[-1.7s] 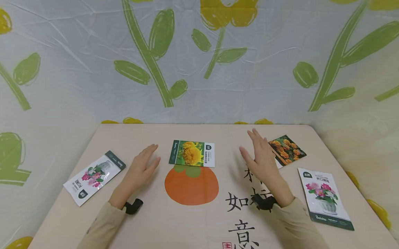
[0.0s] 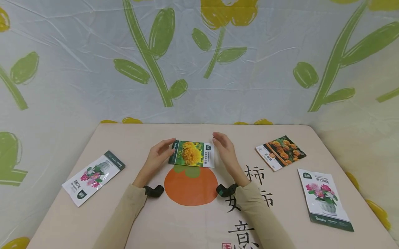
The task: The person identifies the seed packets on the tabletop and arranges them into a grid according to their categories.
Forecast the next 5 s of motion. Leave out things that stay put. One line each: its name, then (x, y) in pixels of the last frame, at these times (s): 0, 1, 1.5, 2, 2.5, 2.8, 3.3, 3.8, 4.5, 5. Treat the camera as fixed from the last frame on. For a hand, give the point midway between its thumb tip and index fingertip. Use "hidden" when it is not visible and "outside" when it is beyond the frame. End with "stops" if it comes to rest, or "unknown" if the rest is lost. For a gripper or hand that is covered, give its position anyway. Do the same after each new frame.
left hand: (180, 145) (186, 157) (186, 157) (186, 158) (188, 159) stops
right hand: (220, 136) (207, 155) (207, 155) (207, 154) (207, 151) (207, 148) (207, 148) (206, 154) stops

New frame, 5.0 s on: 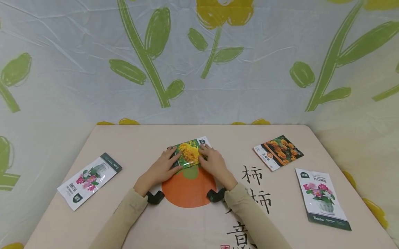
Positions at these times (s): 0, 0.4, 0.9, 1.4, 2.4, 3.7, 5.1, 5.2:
left hand: (188, 160) (189, 162) (190, 165) (192, 166) (196, 164) (200, 159) stops
right hand: (205, 153) (206, 150) (204, 148) (202, 146) (198, 142) (201, 137) (201, 148) (201, 148)

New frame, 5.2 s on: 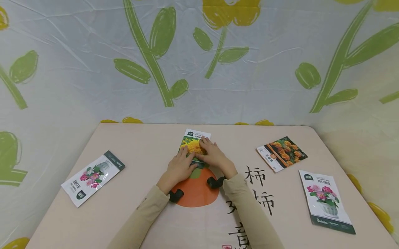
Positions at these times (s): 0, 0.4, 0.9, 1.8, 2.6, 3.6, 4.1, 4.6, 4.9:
left hand: (203, 160) (203, 159) (200, 154) (196, 154) (196, 152) unknown

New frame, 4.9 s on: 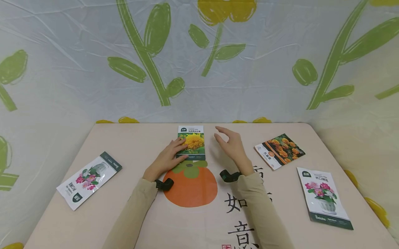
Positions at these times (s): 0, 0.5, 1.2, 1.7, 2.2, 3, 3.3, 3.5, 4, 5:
orange marigold seed packet: (279, 151) (279, 151) (280, 150) (279, 151) (277, 150) (267, 147) (264, 145) (261, 146) (258, 146) (251, 145)
right hand: (222, 131) (263, 124) (283, 141) (280, 148) (278, 146) unknown

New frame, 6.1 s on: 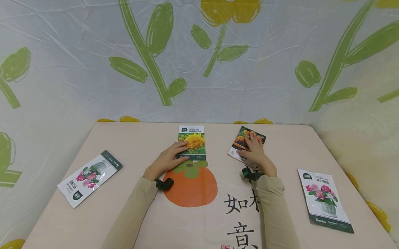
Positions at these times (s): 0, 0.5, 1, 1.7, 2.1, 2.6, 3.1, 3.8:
orange marigold seed packet: (247, 146) (246, 146) (242, 146) (239, 146) (237, 145) (235, 145) (234, 145) (231, 143)
right hand: (248, 143) (246, 143) (242, 143) (239, 144) (236, 144) (234, 144) (233, 144) (230, 144)

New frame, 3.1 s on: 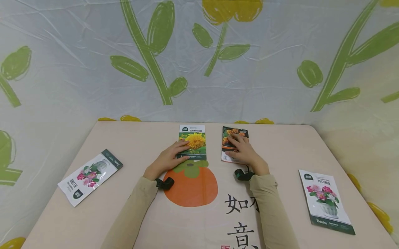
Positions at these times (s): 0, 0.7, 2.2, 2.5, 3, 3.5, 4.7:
orange marigold seed packet: (235, 145) (231, 143) (228, 143) (226, 143) stops
right hand: (234, 144) (230, 144) (226, 144) (224, 145) stops

